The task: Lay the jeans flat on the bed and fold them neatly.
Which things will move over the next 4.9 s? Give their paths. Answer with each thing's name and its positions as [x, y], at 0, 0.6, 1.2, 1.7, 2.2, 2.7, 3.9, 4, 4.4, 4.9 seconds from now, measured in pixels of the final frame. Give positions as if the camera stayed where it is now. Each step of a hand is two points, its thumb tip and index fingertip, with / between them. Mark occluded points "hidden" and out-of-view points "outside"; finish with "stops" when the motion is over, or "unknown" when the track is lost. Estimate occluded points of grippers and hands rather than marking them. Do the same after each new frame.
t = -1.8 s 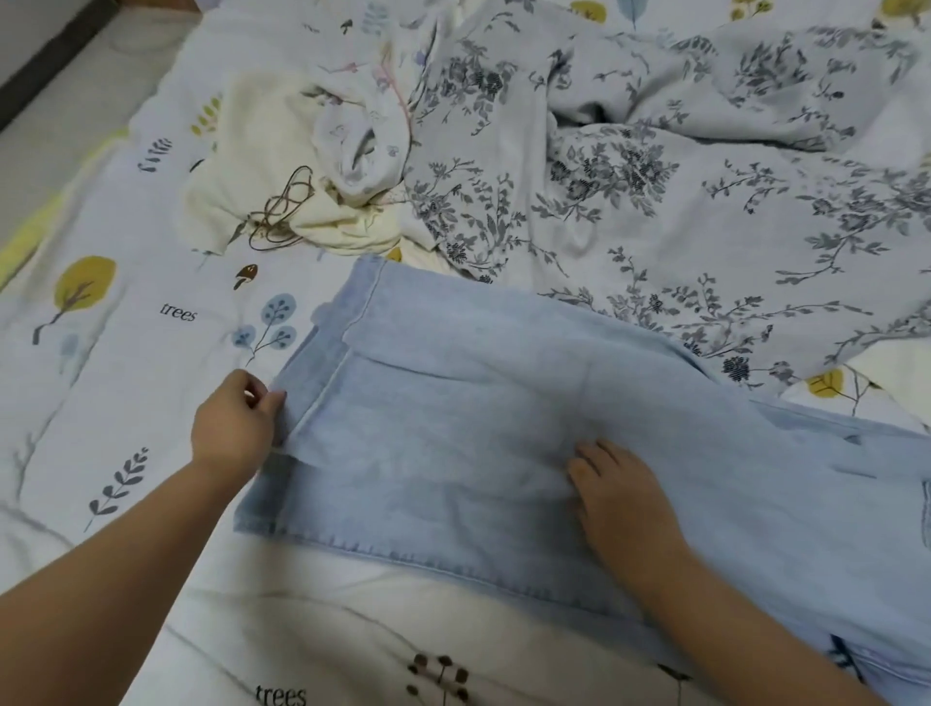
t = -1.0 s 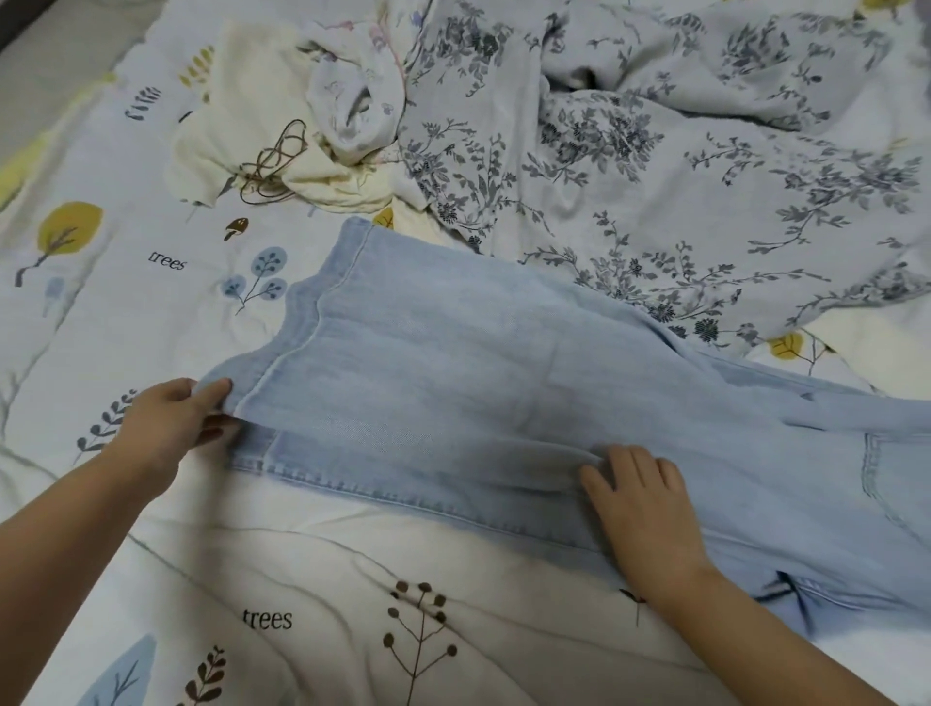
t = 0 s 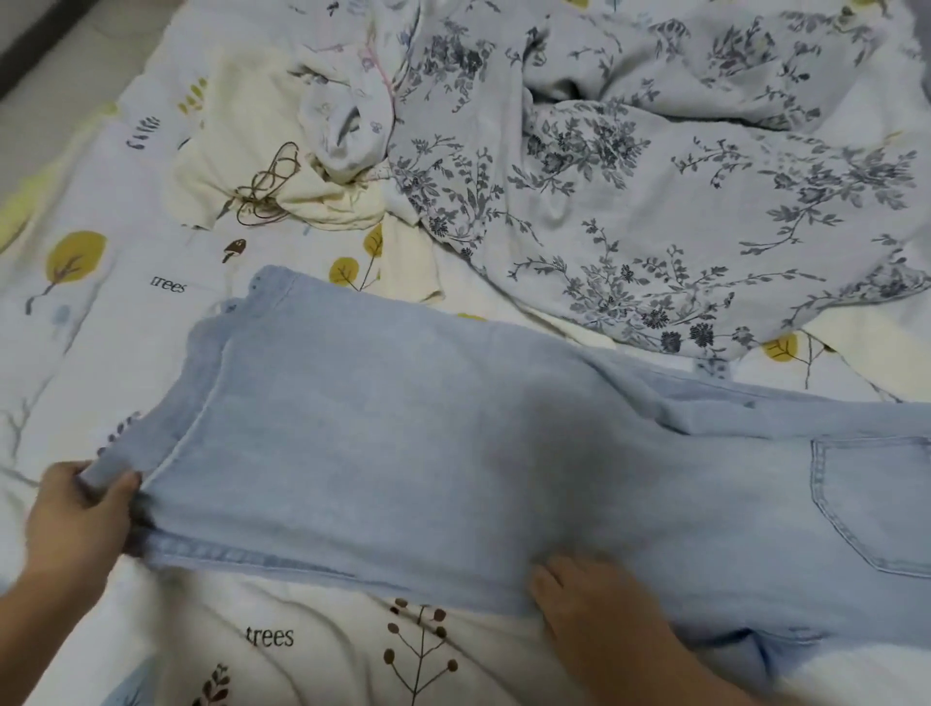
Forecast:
light blue jeans: [596, 480] [553, 510] [548, 494] [545, 475] [538, 477] [550, 468] [594, 498] [602, 506] [618, 505] [618, 505]
left hand: [134, 477]/[128, 490] [167, 460]/[143, 480] [282, 368]/[296, 334] [373, 309]/[362, 313] [510, 439]/[485, 424] [643, 411]/[632, 368] [666, 664]/[647, 652] [685, 672]/[656, 677] [681, 573]/[634, 522] [746, 567]/[714, 486]
right hand: [550, 610]/[561, 611] [573, 397]/[591, 361] [591, 349]/[595, 352] [630, 343]/[654, 358] [648, 452]/[699, 412] [835, 409]/[828, 398] [784, 674]/[771, 671] outside [796, 558]/[813, 490] [893, 535]/[897, 500]

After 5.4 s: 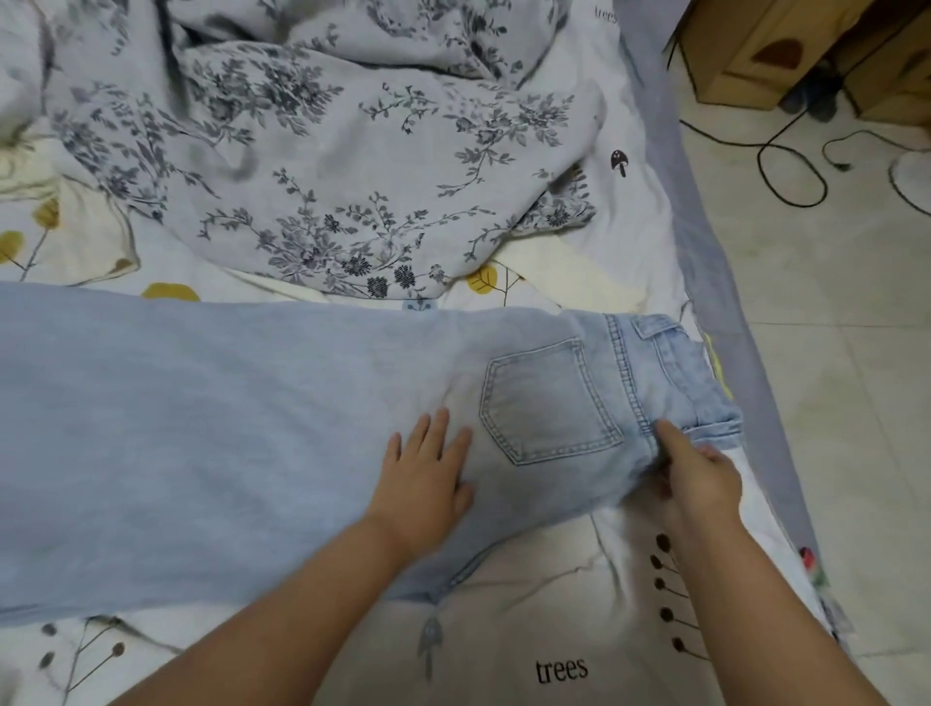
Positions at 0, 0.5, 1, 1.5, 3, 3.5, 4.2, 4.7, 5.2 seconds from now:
light blue jeans: [291, 444] [242, 480] [218, 456] [178, 456] [180, 457] [197, 461] [183, 449] [183, 449] [204, 455]
left hand: [471, 475]/[465, 416] [305, 294]/[366, 313] [193, 329]/[217, 358] [141, 368]/[79, 324] [181, 376]/[171, 391] [174, 416]/[147, 413] [221, 423]/[196, 366] [107, 457]/[92, 399] outside
right hand: [650, 425]/[660, 441] [389, 403]/[405, 390] [328, 493]/[342, 438] [330, 474]/[382, 418] [333, 550]/[350, 434] [400, 553]/[385, 463] [276, 446]/[313, 383] [227, 490]/[240, 433] [186, 458]/[190, 427]

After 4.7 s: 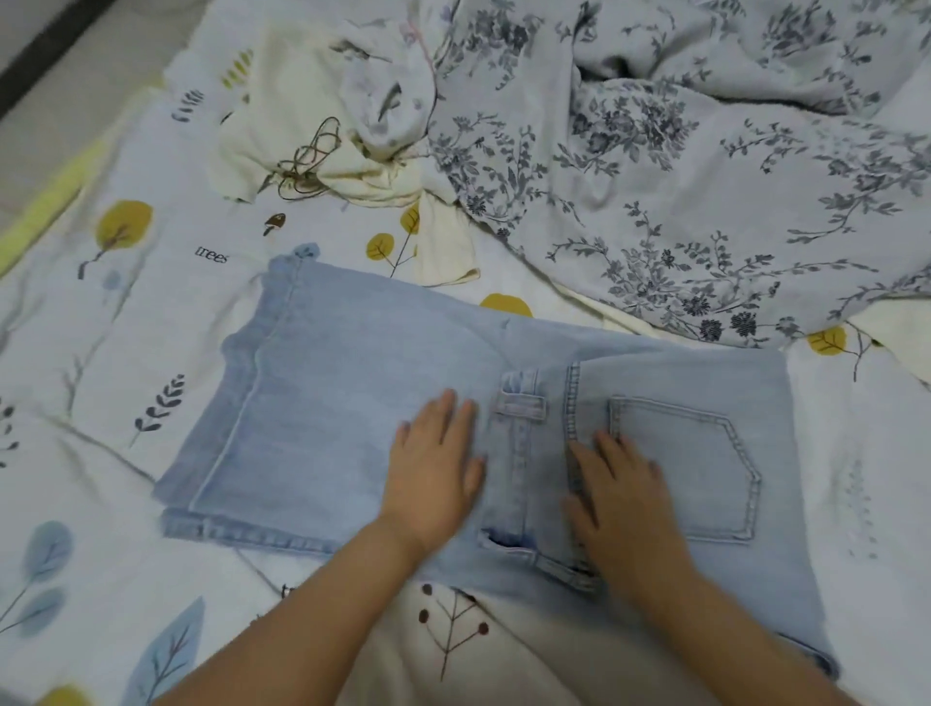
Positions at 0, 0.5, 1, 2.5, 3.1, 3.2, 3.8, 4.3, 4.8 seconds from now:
light blue jeans: [495, 451] [498, 454] [509, 455] [653, 482] [647, 484] [650, 484] [475, 427] [51, 396] outside
left hand: [483, 451]/[468, 395] [258, 402]/[224, 399] [377, 355]/[393, 317] [609, 437]/[573, 376] [541, 432]/[503, 420] [538, 431]/[504, 416] [364, 387]/[333, 374] [15, 406]/outside outside
right hand: [573, 506]/[580, 453] [552, 469]/[546, 438] [626, 486]/[607, 453] [750, 457]/[789, 409] [733, 468]/[773, 479] [740, 466]/[777, 475] [593, 365]/[632, 346] [191, 307]/[232, 279] [4, 278]/[5, 240]

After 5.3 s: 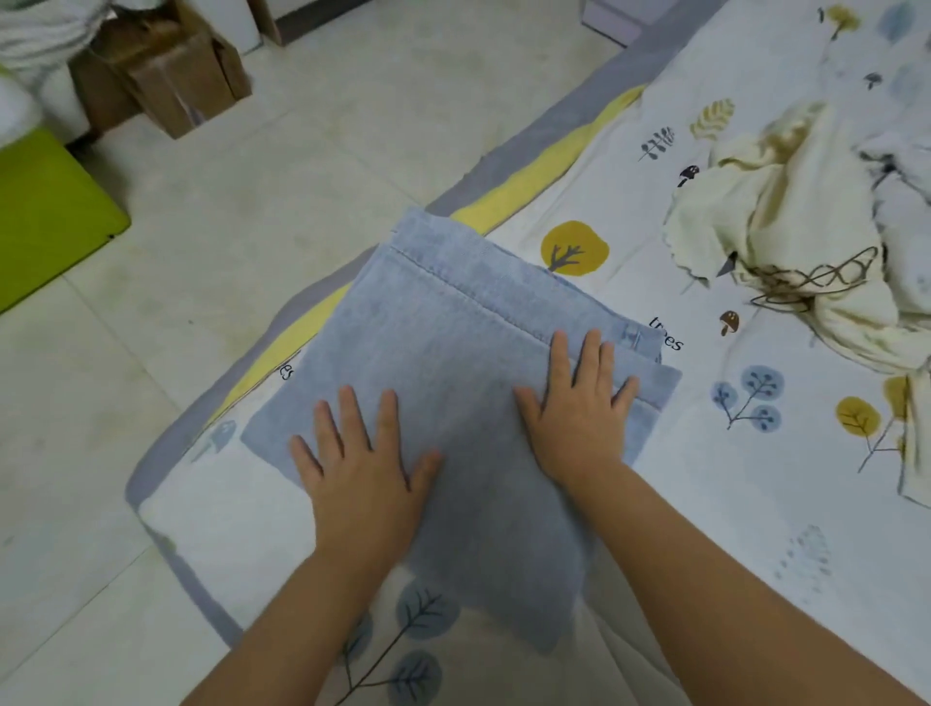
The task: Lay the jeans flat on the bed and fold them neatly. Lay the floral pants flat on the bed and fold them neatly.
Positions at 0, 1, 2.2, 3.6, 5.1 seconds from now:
light blue jeans: [465, 415] [594, 421] hidden hidden hidden
left hand: [440, 440]/[380, 389] [900, 463]/[878, 442] outside unknown
right hand: [520, 382]/[562, 328] outside outside unknown

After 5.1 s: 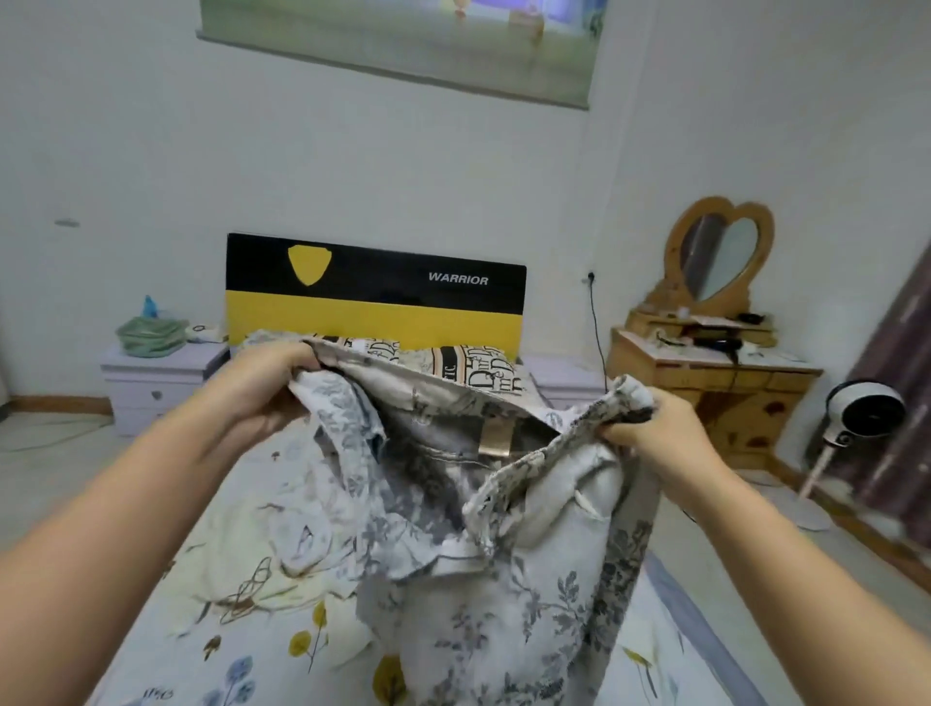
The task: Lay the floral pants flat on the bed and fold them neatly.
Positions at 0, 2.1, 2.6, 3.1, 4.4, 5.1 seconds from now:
gray floral pants: [495, 582] hidden [636, 668] [695, 678] outside outside

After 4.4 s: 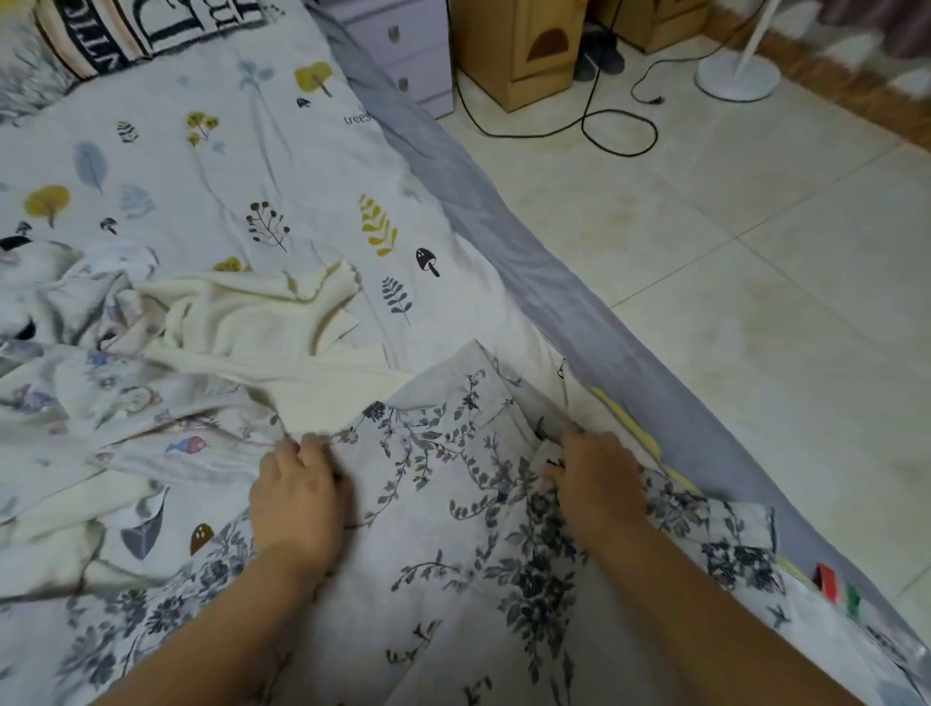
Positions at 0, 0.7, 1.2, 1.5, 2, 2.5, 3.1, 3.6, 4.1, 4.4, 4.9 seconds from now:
gray floral pants: [444, 597] [444, 649] [396, 688] outside outside outside outside outside outside outside outside
left hand: [333, 495]/[310, 470] [439, 533]/[424, 471] outside/[104, 672] outside outside outside outside outside outside outside outside
right hand: [539, 451]/[558, 454] [511, 506]/[542, 444] [286, 680]/[295, 604] outside outside outside outside outside [9, 655]/[28, 594] outside outside

